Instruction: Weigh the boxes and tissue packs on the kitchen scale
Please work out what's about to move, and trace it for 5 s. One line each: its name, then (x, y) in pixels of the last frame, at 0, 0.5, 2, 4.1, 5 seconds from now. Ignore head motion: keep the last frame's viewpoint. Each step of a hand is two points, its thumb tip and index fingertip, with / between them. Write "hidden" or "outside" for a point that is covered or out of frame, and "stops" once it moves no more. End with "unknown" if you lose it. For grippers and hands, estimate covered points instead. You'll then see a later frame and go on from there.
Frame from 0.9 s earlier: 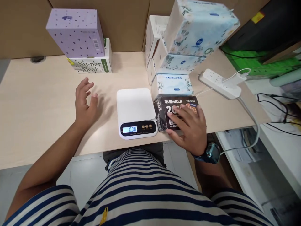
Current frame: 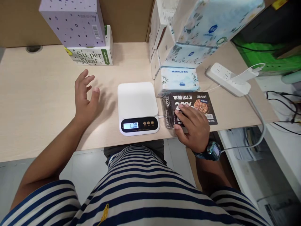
purple dotted box: (74, 20) (74, 20) (74, 20) (64, 12) (133, 89)
left hand: (100, 91)/(94, 78) (102, 91)/(95, 79) (120, 110)/(125, 102) outside (95, 94)/(107, 76)
right hand: (174, 124)/(173, 112) (172, 124)/(171, 110) (167, 120)/(165, 111) outside (153, 97)/(152, 79)

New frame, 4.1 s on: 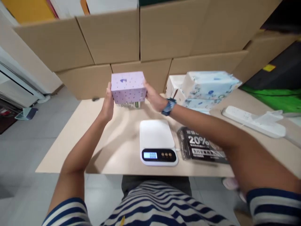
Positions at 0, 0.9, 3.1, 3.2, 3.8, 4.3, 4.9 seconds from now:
purple dotted box: (128, 87) (161, 123) (164, 122) stops
left hand: (107, 88)/(117, 81) (135, 125)/(142, 113) (137, 128)/(149, 119) (137, 128)/(149, 118) unknown
right hand: (143, 77)/(135, 81) (178, 130)/(175, 117) (178, 138)/(170, 120) (178, 138)/(171, 121) (184, 141)/(182, 106) (204, 115)/(194, 101) (206, 113)/(193, 102)

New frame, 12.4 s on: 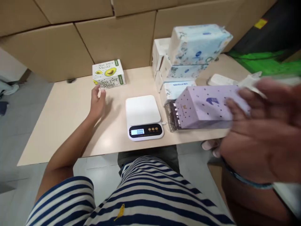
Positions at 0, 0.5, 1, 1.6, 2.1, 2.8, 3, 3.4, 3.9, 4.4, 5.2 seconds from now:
white Super Meal avocado box: (109, 74) (107, 79) (125, 79) (147, 104) (146, 102) (143, 101) (144, 101) stops
left hand: (103, 85)/(100, 84) (91, 73)/(95, 77) (102, 139)/(101, 92) (116, 122)/(127, 107) (113, 112)/(126, 103) (115, 102)/(130, 99) (115, 102)/(133, 100) (121, 105)/(131, 101) (121, 106)/(125, 101) (114, 105)/(118, 100) (115, 108)/(114, 101)

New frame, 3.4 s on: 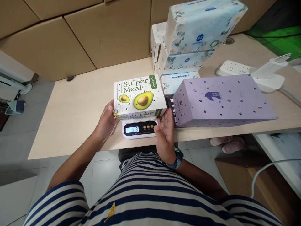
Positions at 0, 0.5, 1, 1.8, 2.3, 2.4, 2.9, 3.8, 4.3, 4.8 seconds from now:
white Super Meal avocado box: (140, 97) (140, 96) (140, 97) (141, 96) (141, 96) (141, 96) (141, 96) (137, 95) (166, 59) (261, 72)
left hand: (110, 104)/(123, 98) (110, 105)/(118, 98) (103, 104)/(110, 98) (105, 107)/(106, 98) (105, 107)/(108, 99) (106, 107)/(109, 99) (109, 104)/(112, 98) (94, 87)/(111, 85) (71, 125)/(103, 61) (196, 81)/(213, 50)

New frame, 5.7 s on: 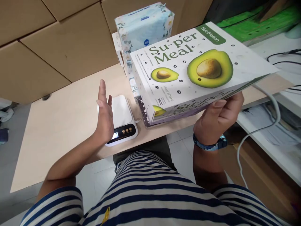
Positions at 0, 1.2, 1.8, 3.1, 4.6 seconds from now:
white Super Meal avocado box: (198, 70) (194, 70) (198, 69) (202, 66) (60, 121)
left hand: (97, 100)/(108, 79) (160, 120)/(148, 94) (158, 121)/(150, 96) (161, 121)/(154, 106) unknown
right hand: (217, 104)/(221, 85) (218, 103)/(221, 90) (226, 103)/(221, 94) (226, 103)/(224, 92) (123, 154)/(134, 104)

